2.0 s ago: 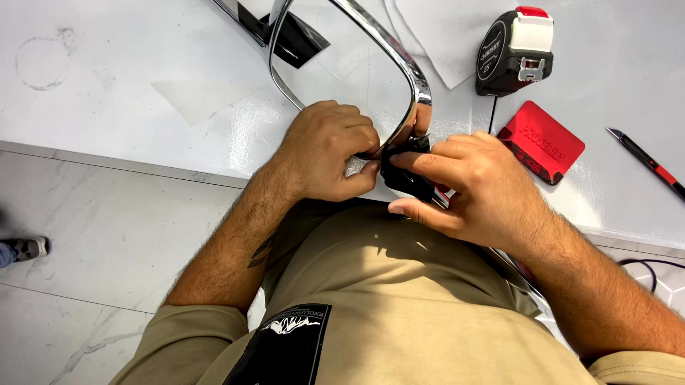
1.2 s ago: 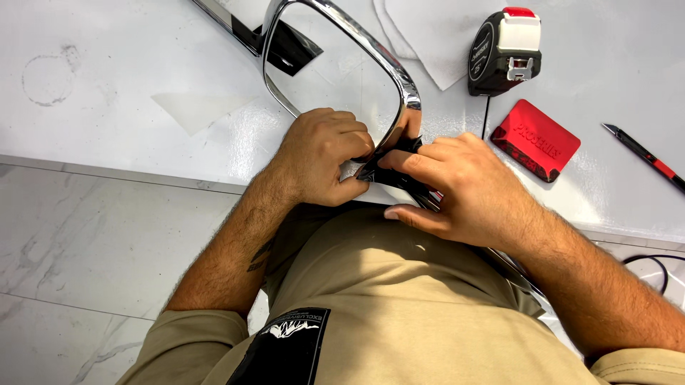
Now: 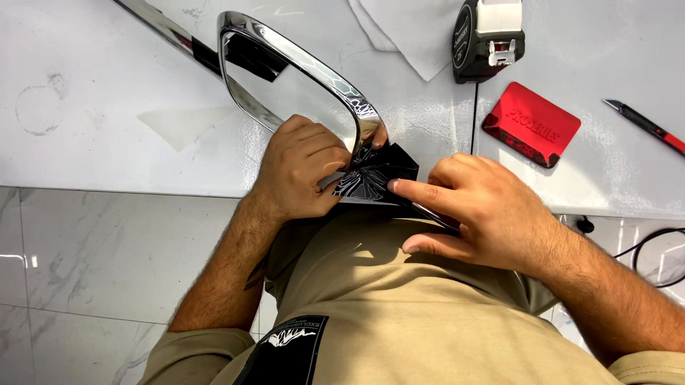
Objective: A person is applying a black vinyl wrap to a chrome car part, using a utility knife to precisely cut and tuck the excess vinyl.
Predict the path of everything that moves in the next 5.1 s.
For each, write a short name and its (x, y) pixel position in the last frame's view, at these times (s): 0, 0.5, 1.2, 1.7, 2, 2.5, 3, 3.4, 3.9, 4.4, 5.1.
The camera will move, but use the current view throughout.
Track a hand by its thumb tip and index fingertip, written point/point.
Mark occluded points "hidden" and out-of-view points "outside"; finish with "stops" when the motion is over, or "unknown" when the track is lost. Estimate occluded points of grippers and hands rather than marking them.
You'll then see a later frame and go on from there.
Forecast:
chrome car trim: (370, 130) (367, 131) (353, 134) (362, 133) (362, 136) (372, 125) (381, 118) (379, 117) (375, 121) (379, 119) (378, 116)
black and red utility knife: (649, 126) (649, 126) (656, 125) (576, 158) (518, 182) (481, 193) (462, 193) (454, 196) (456, 197) (458, 198) (384, 201)
left hand: (333, 170)/(341, 168) (336, 157)/(340, 164) (328, 156)/(331, 169) (330, 171)/(339, 163) (332, 166)/(339, 166) (349, 161)/(344, 163) (336, 165)/(330, 154) (338, 179)/(348, 192) (349, 180)/(346, 194) (339, 181)/(345, 190) (335, 186)/(345, 180)
right hand: (406, 251)/(395, 188) (370, 230)/(365, 172) (621, 128)/(632, 114) outside/(677, 156) (509, 193)/(502, 180) (486, 211)/(489, 167) (426, 217)/(445, 183) (431, 214)/(444, 185) (429, 216)/(443, 185) (453, 197)/(446, 184) (390, 202)/(387, 190)

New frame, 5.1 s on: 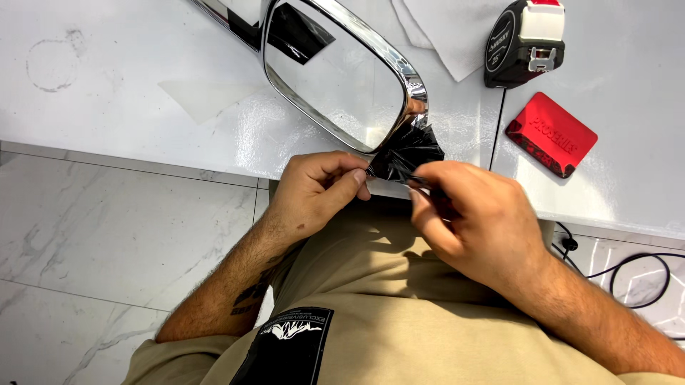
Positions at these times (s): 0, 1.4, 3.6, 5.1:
chrome car trim: (415, 109) (416, 114) (409, 117) (407, 122)
black and red utility knife: (430, 188) (378, 174) hidden (488, 194)
left hand: (362, 174)/(371, 171) (347, 188)/(369, 185) (357, 165)/(360, 145) (364, 158)/(376, 154)
right hand: (420, 195)/(418, 182) (374, 185)/(387, 177) unknown

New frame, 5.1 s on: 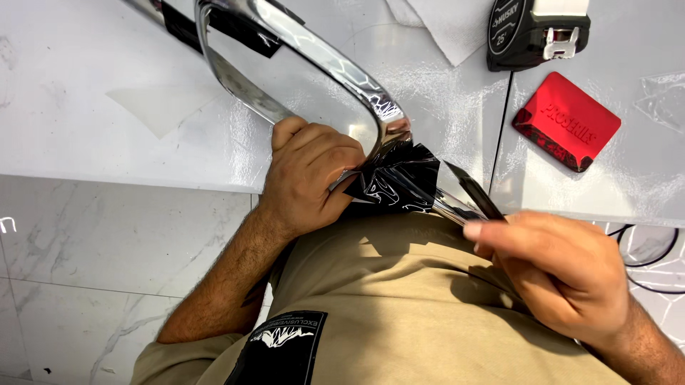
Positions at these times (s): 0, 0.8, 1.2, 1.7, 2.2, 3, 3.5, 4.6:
chrome car trim: (393, 124) (409, 114) (413, 114) (411, 114) (414, 111) (414, 122) stops
black and red utility knife: (488, 209) (478, 221) (433, 200) (426, 224) (498, 243) (461, 238) (457, 241) (459, 248)
left hand: (346, 166)/(359, 164) (361, 172)/(357, 164) (359, 175)/(358, 165) (360, 177)/(358, 168) (359, 180)/(363, 164) (359, 172)/(360, 168) (358, 172)/(360, 166) (363, 169)/(360, 168)
right hand: (503, 260)/(479, 222) (426, 271)/(458, 238) (384, 262)/(415, 216) (389, 255)/(407, 220) (481, 247)/(464, 209) (437, 227)/(425, 214) (431, 227)/(421, 212) (438, 234)/(429, 222)

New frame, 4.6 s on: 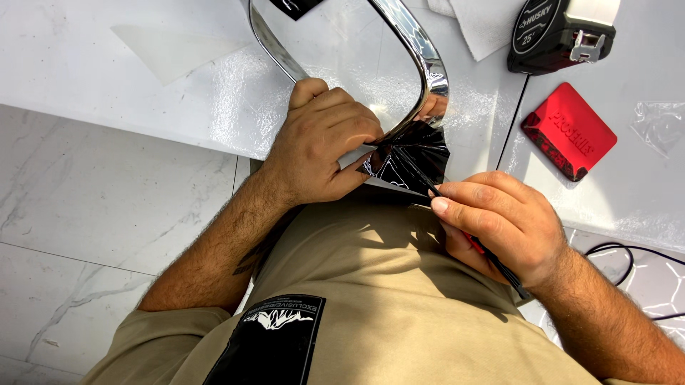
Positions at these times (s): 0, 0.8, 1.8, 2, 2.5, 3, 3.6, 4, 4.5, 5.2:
chrome car trim: (432, 105) (432, 104) (427, 105) (425, 104) (426, 97) (415, 108) (424, 94) (425, 94) (429, 97) (441, 85)
black and red utility knife: (466, 232) (472, 240) (497, 265) (499, 267) (524, 249) (500, 234) (500, 232) (502, 224) (506, 134) (493, 131)
black vinyl wrap piece: (409, 157) (410, 157) (408, 158) (407, 157) (410, 153) (426, 153) (421, 143) (412, 139) (403, 141) (406, 142)
left hand: (380, 145)/(376, 144) (373, 145)/(375, 143) (371, 148)/(374, 142) (362, 153)/(373, 142) (367, 161)/(374, 130) (431, 179)/(423, 190) (380, 164)/(389, 184) (334, 153)/(347, 151) (364, 147)/(357, 97) (354, 138)/(356, 109)
right hand: (446, 218)/(439, 204) (455, 226)/(449, 215) (477, 247)/(471, 235) (482, 247)/(475, 239) (495, 260)/(491, 240) (471, 231)/(482, 220) (468, 224)/(482, 215) (465, 222)/(485, 208) (429, 154)/(491, 122) (424, 170)/(480, 107)

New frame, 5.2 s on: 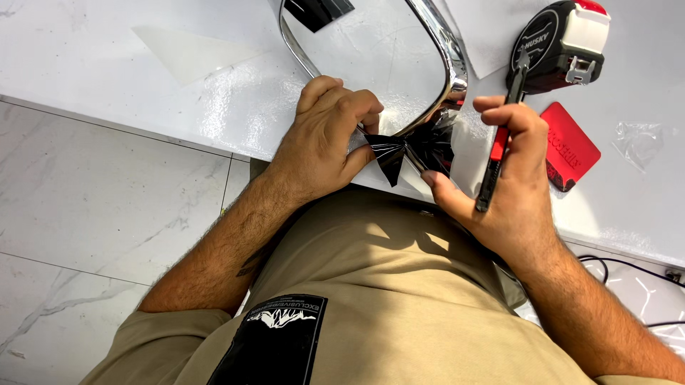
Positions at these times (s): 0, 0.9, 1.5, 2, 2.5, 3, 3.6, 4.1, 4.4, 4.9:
chrome car trim: (453, 96) (446, 101) (442, 100) (442, 105) (445, 103) (454, 97) (447, 98) (438, 100) stops
black and red utility knife: (501, 139) (566, 211) (504, 185) (492, 183) (480, 152) (491, 148) (489, 245) (455, 224) (452, 222) (445, 222)
black vinyl wrap piece: (417, 148) (428, 146) (436, 147) (433, 146) (435, 143) (439, 138) stops
left hand: (366, 143)/(372, 115) (353, 141)/(382, 125) (403, 147)/(380, 141) (391, 139)/(379, 135) (396, 136)/(384, 132) (409, 140)/(392, 133) (411, 138)/(397, 139) (405, 138)/(391, 140) stops
right hand: (434, 174)/(490, 117) (548, 224)/(562, 181) (488, 188)/(484, 168) (444, 188)/(466, 169) (471, 149)/(472, 145) (482, 146)/(489, 140) (443, 237)/(465, 203) (436, 198)/(434, 180) (436, 195)/(434, 179) (432, 194)/(430, 181)

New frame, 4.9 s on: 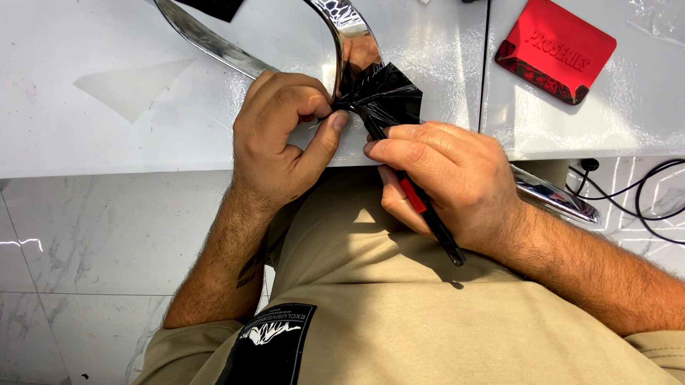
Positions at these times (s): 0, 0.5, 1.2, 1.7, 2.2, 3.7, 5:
chrome car trim: (359, 52) (357, 54) (358, 50) (358, 42) (361, 40) (377, 30) (373, 33)
black and red utility knife: (409, 188) (405, 191) (432, 181) (447, 178) (503, 86) (460, 93) (429, 83)
left hand: (339, 109)/(322, 114) (338, 108)/(320, 116) (330, 108)/(319, 107) (318, 103)/(321, 89) (350, 110)/(326, 98) (358, 105)/(334, 81) (352, 104)/(328, 88)
right hand: (390, 160)/(377, 148) (387, 173)/(376, 154) (400, 156)/(398, 139) (405, 156)/(409, 133) (426, 106)/(470, 61) (451, 99)/(461, 90) (413, 84)/(425, 85)

